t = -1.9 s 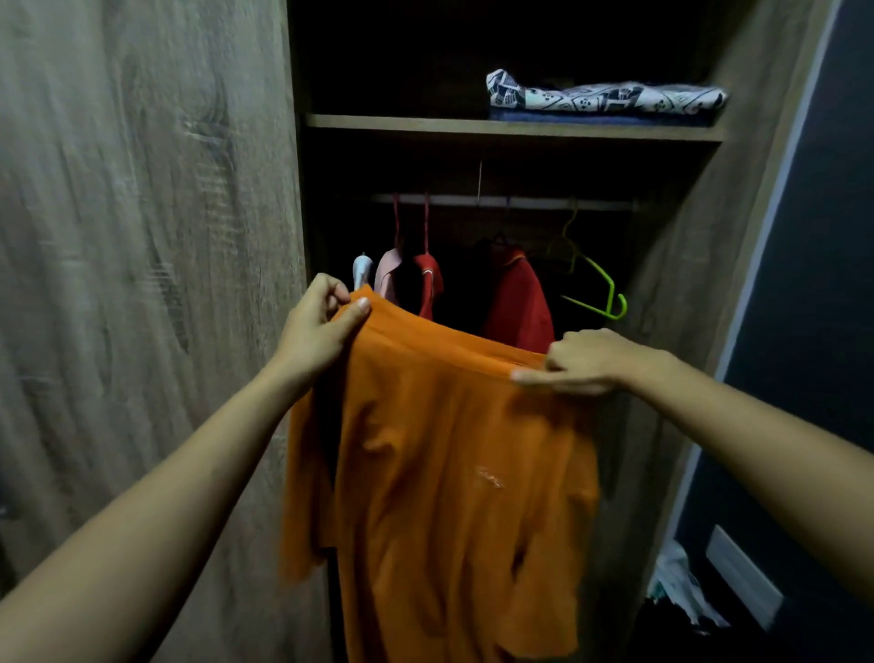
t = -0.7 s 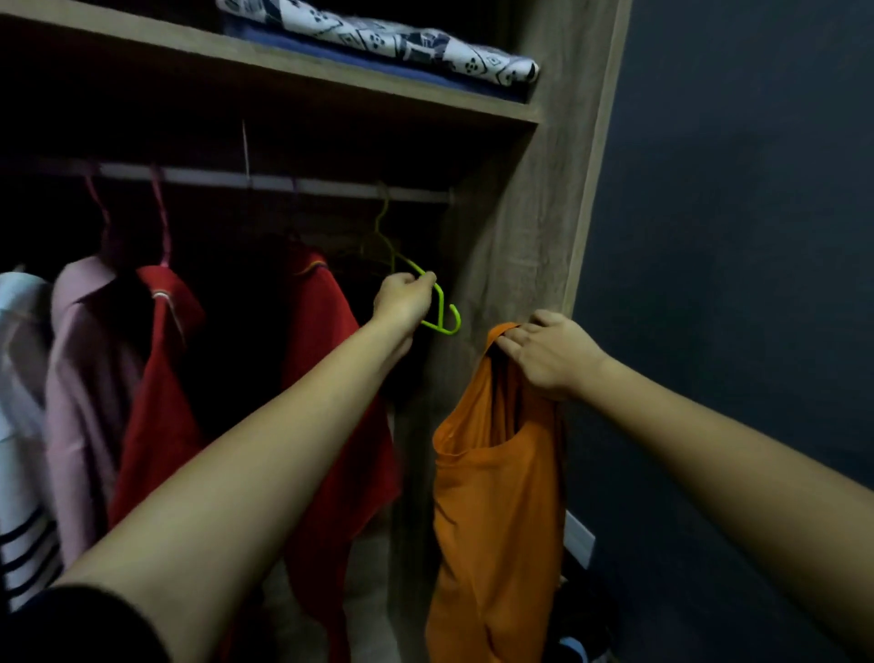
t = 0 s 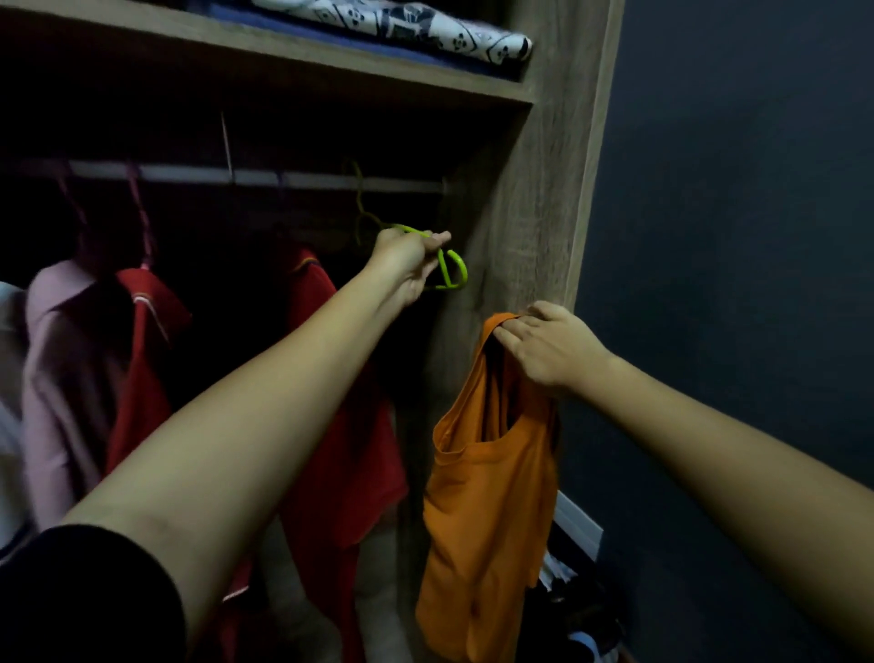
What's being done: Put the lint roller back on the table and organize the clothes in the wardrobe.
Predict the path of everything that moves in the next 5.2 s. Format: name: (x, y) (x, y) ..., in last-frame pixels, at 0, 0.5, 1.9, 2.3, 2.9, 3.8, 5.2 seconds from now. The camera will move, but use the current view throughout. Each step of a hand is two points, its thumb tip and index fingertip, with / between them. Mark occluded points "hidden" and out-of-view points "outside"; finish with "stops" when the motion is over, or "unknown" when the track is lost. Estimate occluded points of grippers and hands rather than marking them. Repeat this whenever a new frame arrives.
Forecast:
orange T-shirt: (489, 506) (495, 511) outside outside outside outside outside
lime green plastic hanger: (399, 232) (364, 248) (74, 495) (25, 449) outside (205, 549) outside
left hand: (438, 250)/(435, 236) (334, 281)/(347, 259) outside outside/(177, 599) (255, 644)/(245, 528) (28, 613)/(45, 530) outside
right hand: (508, 341)/(487, 315) (517, 357)/(488, 319) (309, 323)/(233, 282) (246, 341)/(180, 300) (228, 385)/(136, 367) (334, 458)/(287, 427) (270, 422)/(269, 462)

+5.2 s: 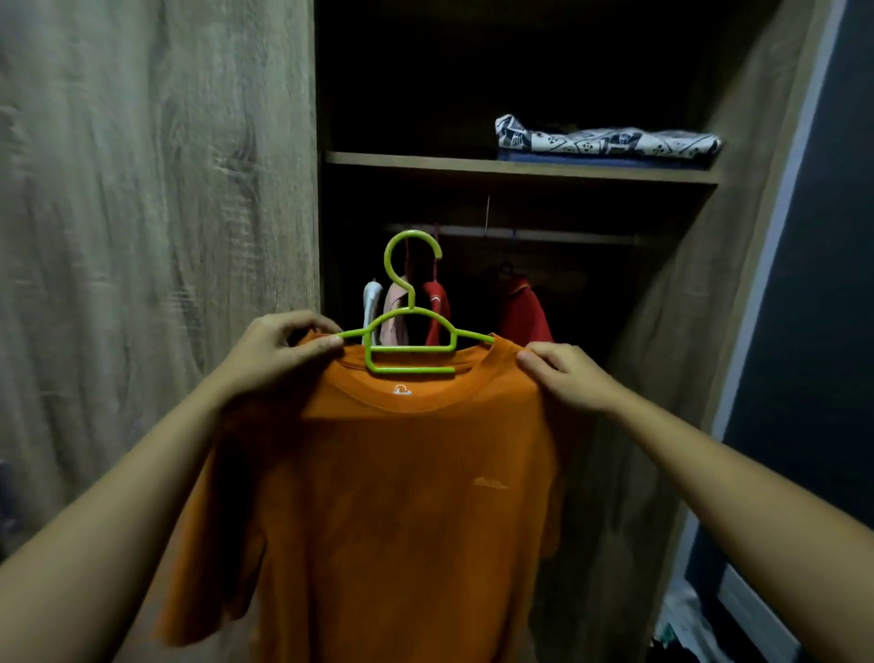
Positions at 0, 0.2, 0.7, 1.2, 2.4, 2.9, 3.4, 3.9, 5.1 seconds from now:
orange T-shirt: (389, 506) (403, 506) (457, 506) (557, 472) (592, 381) (591, 401) (600, 364) stops
lime green plastic hanger: (411, 335) (425, 338) (507, 364) (617, 328) (570, 268) (565, 272) (565, 272) (565, 272) hidden
plain red shirt: (523, 314) (523, 314) (523, 314) (523, 314) (532, 374) (529, 398) (522, 399) (523, 410) (523, 410)
red polo shirt with white trim: (436, 308) (436, 308) (436, 308) (436, 308) (436, 308) (436, 308) (454, 373) (449, 396) (449, 396)
wooden sliding wardrobe door: (157, 301) (157, 301) (157, 301) (157, 301) (157, 301) (157, 301) (157, 301) (157, 301) (205, 386)
left hand: (343, 345)/(345, 333) (320, 363)/(315, 365) (426, 362)/(408, 385) (574, 329)/(558, 346) (550, 320)/(525, 285) (543, 293)/(508, 263) (454, 317)/(449, 303) (445, 280)/(428, 250) (293, 444)/(316, 417)
right hand: (517, 354)/(513, 373) (528, 354)/(520, 378) (514, 369)/(508, 350) (592, 333)/(594, 339) (581, 290)/(569, 287) (578, 299)/(588, 272) (513, 316)/(512, 286) (484, 333)/(478, 300) (304, 553)/(304, 540)

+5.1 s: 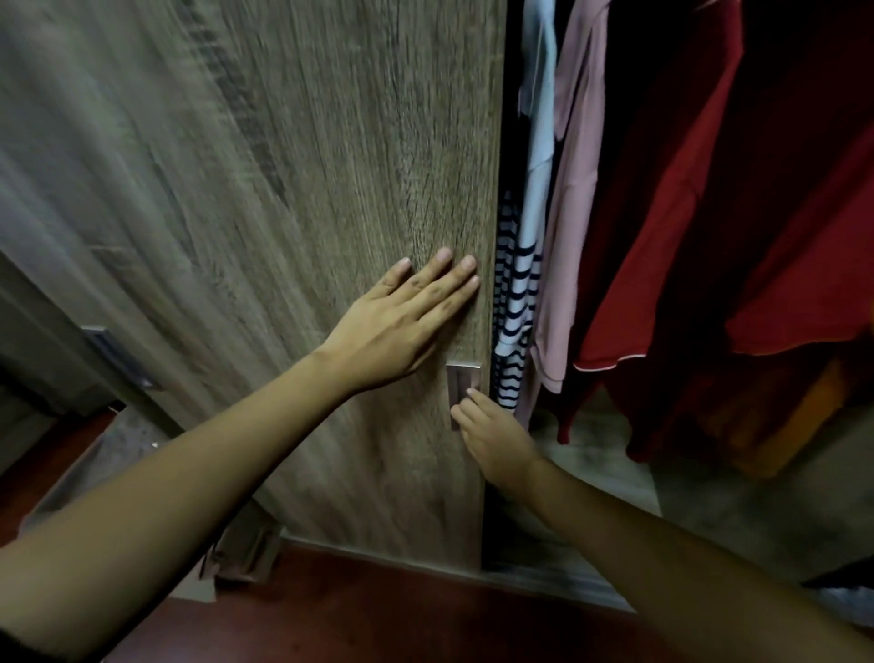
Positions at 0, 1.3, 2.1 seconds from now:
wooden sliding wardrobe door: (294, 246) outside outside
left hand: (440, 314)/(467, 270) outside outside
right hand: (460, 434)/(453, 413) outside/(857, 456) outside

